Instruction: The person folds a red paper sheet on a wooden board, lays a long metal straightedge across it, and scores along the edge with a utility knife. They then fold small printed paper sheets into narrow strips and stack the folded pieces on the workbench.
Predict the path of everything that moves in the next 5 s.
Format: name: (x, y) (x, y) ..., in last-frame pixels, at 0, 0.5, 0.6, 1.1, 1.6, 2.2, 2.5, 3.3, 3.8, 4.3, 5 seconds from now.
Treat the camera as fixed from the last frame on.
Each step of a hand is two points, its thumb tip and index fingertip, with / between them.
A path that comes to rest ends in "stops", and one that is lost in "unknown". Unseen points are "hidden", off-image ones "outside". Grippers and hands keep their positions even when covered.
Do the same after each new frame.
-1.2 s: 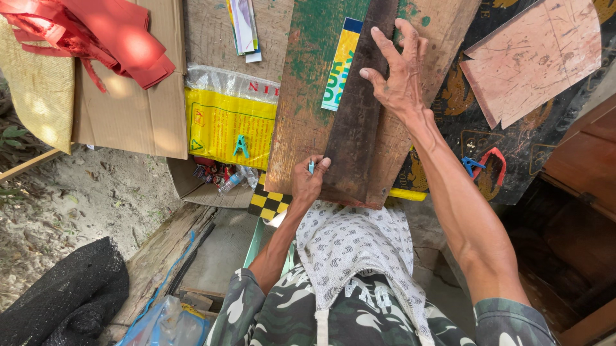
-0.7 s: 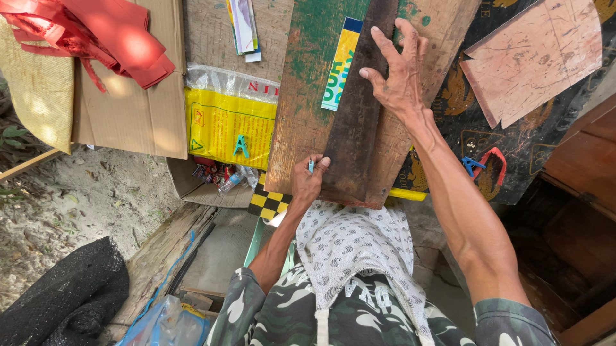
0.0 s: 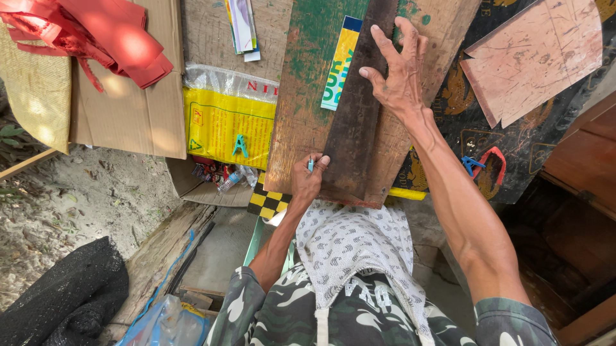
small light-blue utility knife: (310, 165) (311, 164) (311, 164) (312, 163) (313, 162) (314, 162) (315, 164) (286, 143) (317, 72) (345, 48) (346, 48)
long dark metal straightedge: (360, 103) (360, 101) (360, 102) (359, 101) (360, 101) (361, 99) (361, 100) (358, 87) stops
left hand: (327, 158)/(325, 158) (327, 156)/(326, 158) (327, 156)/(326, 157) (328, 156)/(327, 159) (328, 155)/(327, 160) (329, 156)/(328, 162) (329, 158)/(328, 164) (293, 144)/(294, 145) (319, 79)/(320, 64) (346, 55)/(346, 46) (345, 51)/(345, 42)
right hand: (360, 71)/(374, 30) (361, 72)/(374, 31) (358, 77)/(374, 32) (348, 99)/(375, 28) (347, 100)/(375, 29) (345, 103)/(375, 31) (346, 102)/(376, 32) (339, 101)/(371, 31) (339, 101)/(361, 32) (341, 110)/(358, 35) (341, 108)/(358, 34)

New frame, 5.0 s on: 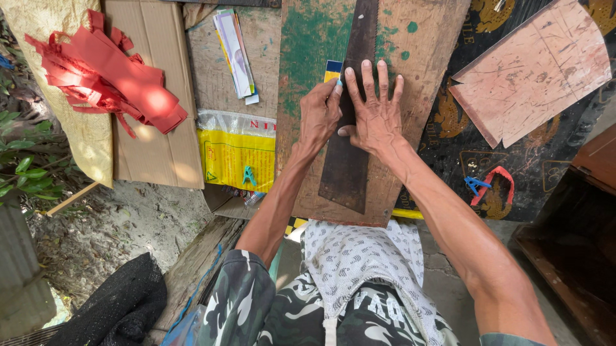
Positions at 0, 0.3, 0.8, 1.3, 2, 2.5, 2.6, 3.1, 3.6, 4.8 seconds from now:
small light-blue utility knife: (339, 84) (340, 82) (341, 82) (342, 84) (331, 144) (324, 153) (331, 123) (340, 80) (342, 80) (329, 158)
left hand: (338, 87)/(339, 77) (339, 85)/(342, 80) (340, 87)/(343, 77) (340, 92)/(343, 83) (330, 150)/(332, 139) (323, 157)/(325, 149) (329, 130)/(330, 123) (339, 83)/(341, 75) (341, 86)/(344, 81) (327, 165)/(329, 156)

